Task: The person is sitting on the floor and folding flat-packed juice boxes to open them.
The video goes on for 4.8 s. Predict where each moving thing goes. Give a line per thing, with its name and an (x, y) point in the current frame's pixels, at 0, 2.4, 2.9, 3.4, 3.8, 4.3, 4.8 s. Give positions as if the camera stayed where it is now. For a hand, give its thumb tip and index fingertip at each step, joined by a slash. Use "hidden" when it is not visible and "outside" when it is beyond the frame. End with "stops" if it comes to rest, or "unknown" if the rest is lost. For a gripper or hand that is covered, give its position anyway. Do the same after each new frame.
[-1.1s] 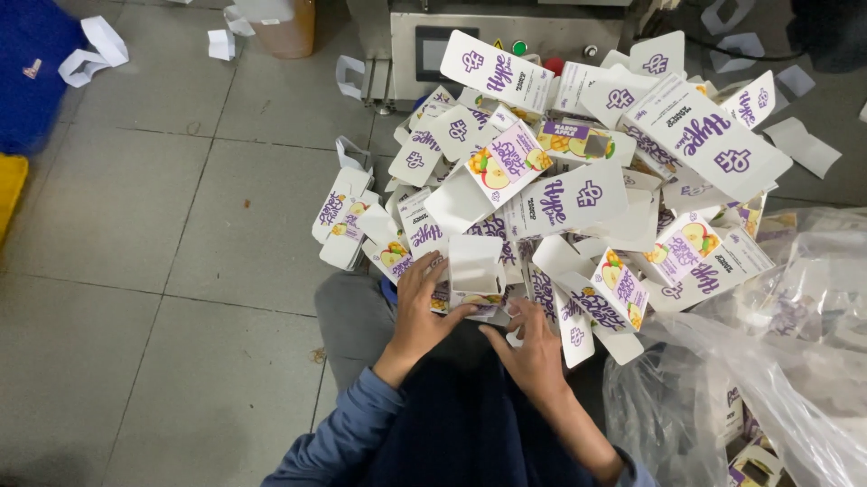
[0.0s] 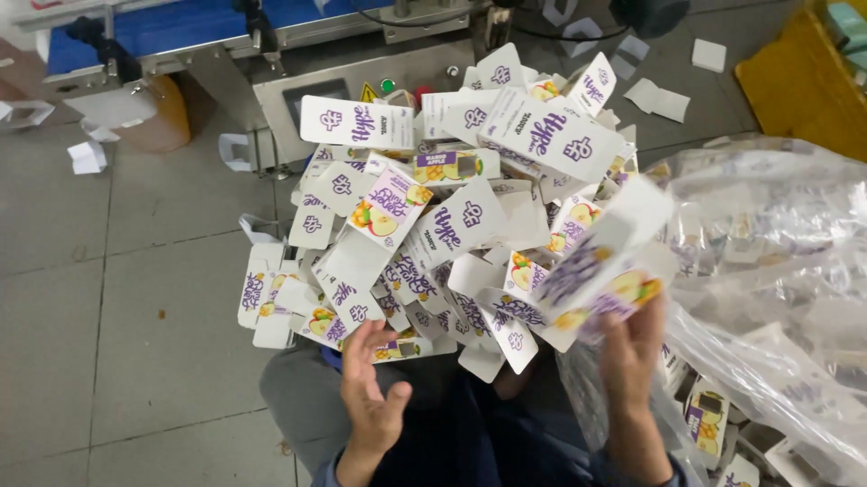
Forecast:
white and purple juice box: (606, 264) (622, 221) stops
white and purple juice box: hidden (175, 261) (359, 314) (428, 322) (494, 295) (461, 328) (443, 338)
left hand: (407, 382)/(371, 319) (216, 279)/(150, 268) (372, 354)/(360, 334) (444, 341)/(365, 252) (448, 397)/(415, 285) (462, 362)/(431, 297) (435, 345)/(419, 312)

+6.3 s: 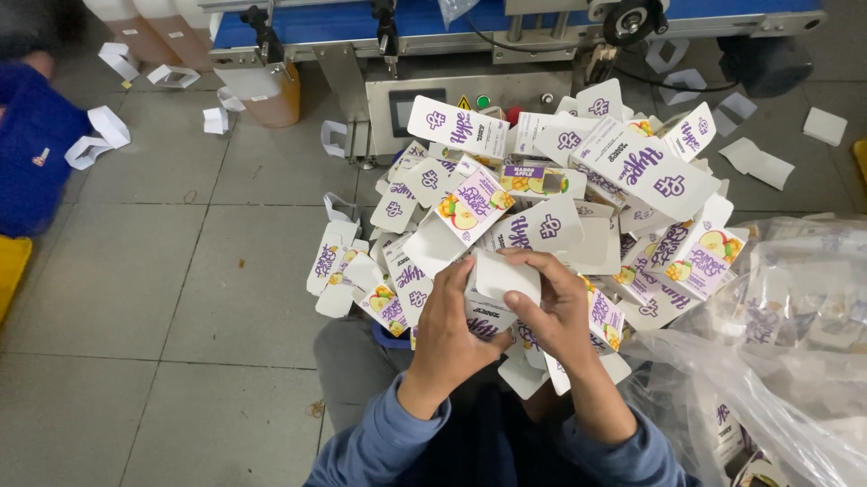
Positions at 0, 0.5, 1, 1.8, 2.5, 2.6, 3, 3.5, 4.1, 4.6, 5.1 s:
white and purple juice box: (499, 294) (490, 298) (486, 296) (481, 300) (519, 313) (518, 311) (554, 314) (489, 199) (486, 105) (477, 126) (477, 126)
left hand: (509, 326)/(472, 255) (509, 330)/(470, 245) (503, 332)/(467, 241) (496, 338)/(461, 255) (478, 369)/(421, 284) (467, 357)/(432, 304) (416, 333)/(420, 271) (415, 212)/(417, 212) (438, 114)/(438, 122) (350, 114)/(338, 155) (328, 262)/(300, 250)
right hand: (504, 292)/(508, 264) (508, 276)/(495, 260) (492, 294)/(483, 259) (502, 320)/(496, 291) (579, 335)/(595, 270) (584, 337)/(609, 267) (581, 357)/(623, 307) (576, 334)/(603, 329) (623, 359)/(631, 342) (589, 367)/(595, 367) (482, 413)/(498, 415)

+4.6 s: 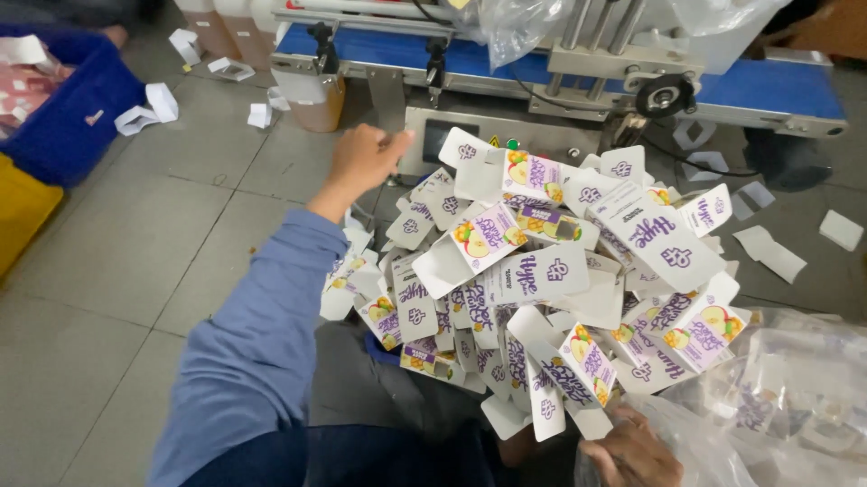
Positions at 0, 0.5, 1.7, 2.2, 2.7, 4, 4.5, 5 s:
white and purple juice box: hidden (360, 251) (298, 191) (474, 354) (506, 381) (505, 346) (496, 349) (490, 332)
left hand: (408, 137)/(387, 171) (349, 268)/(326, 250) (316, 217)/(298, 208) (461, 407)/(460, 344) (467, 361)/(487, 306) (495, 320)/(494, 310) (481, 341)/(484, 317) (499, 380)/(472, 303)
right hand: (585, 435)/(592, 436) (468, 455)/(483, 460) (455, 436)/(454, 427) (487, 401)/(525, 345) (525, 383)/(522, 361) (529, 315)/(532, 324) (512, 337)/(530, 334) (483, 347)/(510, 351)

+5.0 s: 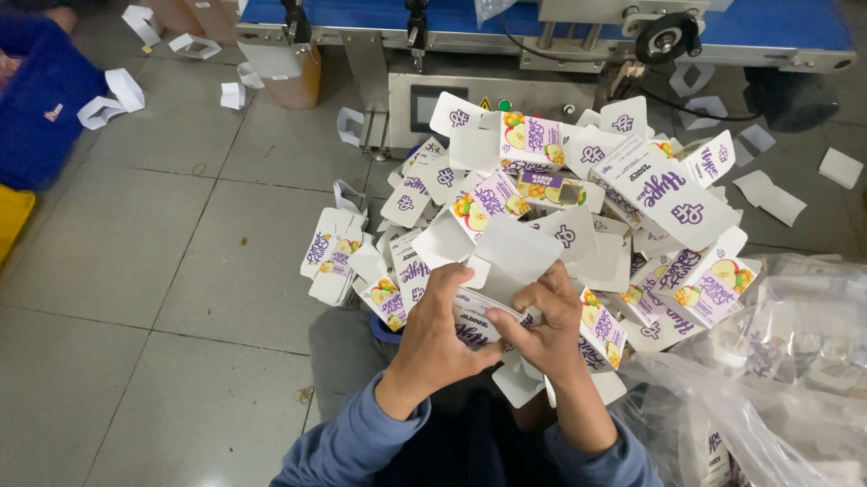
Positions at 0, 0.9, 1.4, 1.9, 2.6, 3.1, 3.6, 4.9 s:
white and purple juice box: (490, 295) (487, 297) (481, 298) (474, 300) (494, 329) (545, 125) (562, 147) (562, 147)
left hand: (505, 341)/(470, 268) (489, 337)/(451, 252) (484, 336)/(452, 248) (482, 335)/(450, 249) (510, 370)/(477, 283) (534, 181)/(542, 58) (527, 113)/(485, 19) (353, 267)/(304, 231)
right hand: (485, 311)/(513, 312) (502, 292)/(497, 265) (496, 298)/(481, 271) (479, 304)/(478, 277) (492, 359)/(485, 318) (576, 401)/(578, 378) (558, 411)/(564, 401) (439, 418)/(438, 407)

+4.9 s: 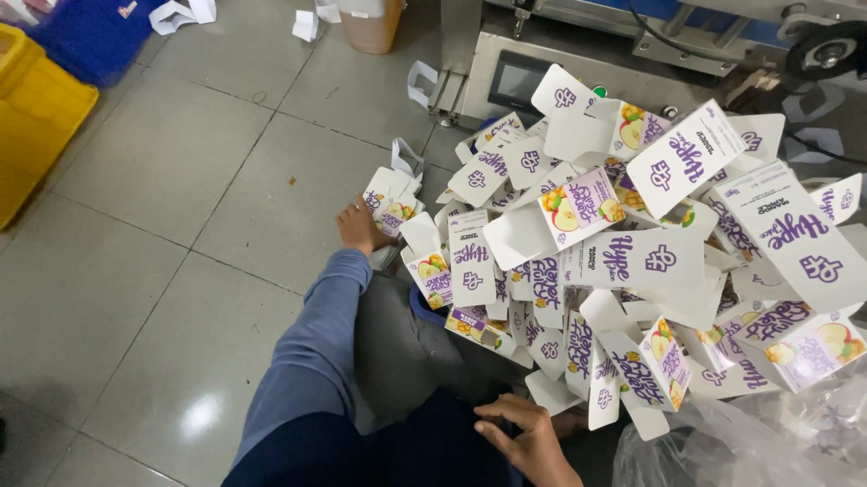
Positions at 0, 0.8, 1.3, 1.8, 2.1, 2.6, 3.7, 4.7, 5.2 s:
white and purple juice box: (390, 206) (397, 217) (608, 384) (589, 407) (685, 451) (664, 430) (608, 432) (624, 404) (618, 395)
left hand: (399, 241)/(356, 195) (420, 257)/(407, 226) (575, 398)/(582, 400) (594, 387)/(594, 346) (620, 453)/(647, 349) outside/(674, 375) (631, 429)/(625, 376) (631, 455)/(637, 362) (630, 454)/(627, 348)
right hand: (476, 429)/(476, 417) (513, 413)/(512, 399) (610, 391)/(642, 364) (685, 418)/(741, 414) (668, 460)/(697, 445) (670, 461)/(711, 393) (642, 427)/(720, 399) (674, 396)/(679, 373) (638, 409)/(664, 367)

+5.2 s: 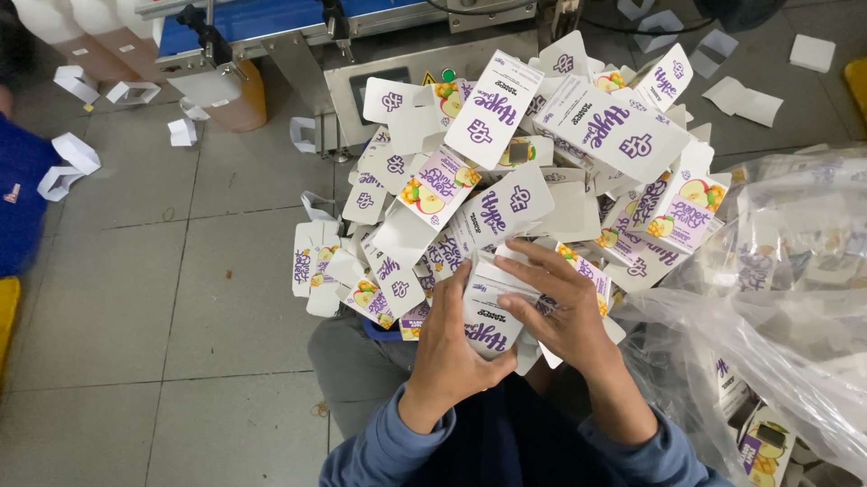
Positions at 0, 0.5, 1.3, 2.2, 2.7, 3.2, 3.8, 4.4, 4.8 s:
white and purple juice box: (496, 304) (503, 314) (499, 323) (471, 314) (547, 65) (519, 81) stops
white and purple juice box: (317, 265) (317, 265) (317, 265) (317, 265) (317, 265) (317, 265) (317, 265) (303, 256) (251, 258)
left hand: (513, 345)/(467, 262) (518, 352)/(479, 268) (517, 359)/(477, 277) (470, 374)/(456, 319) (383, 355)/(362, 322) (277, 290)/(259, 281) (340, 288)/(295, 271) (337, 282)/(284, 269) (300, 278)/(246, 284)
right hand: (499, 306)/(498, 263) (497, 306)/(492, 274) (530, 333)/(523, 303) (508, 371)/(500, 328) (543, 139)/(546, 118) (597, 189)/(608, 174) (732, 347)/(727, 362) (507, 425)/(512, 423) (501, 412)/(503, 410)

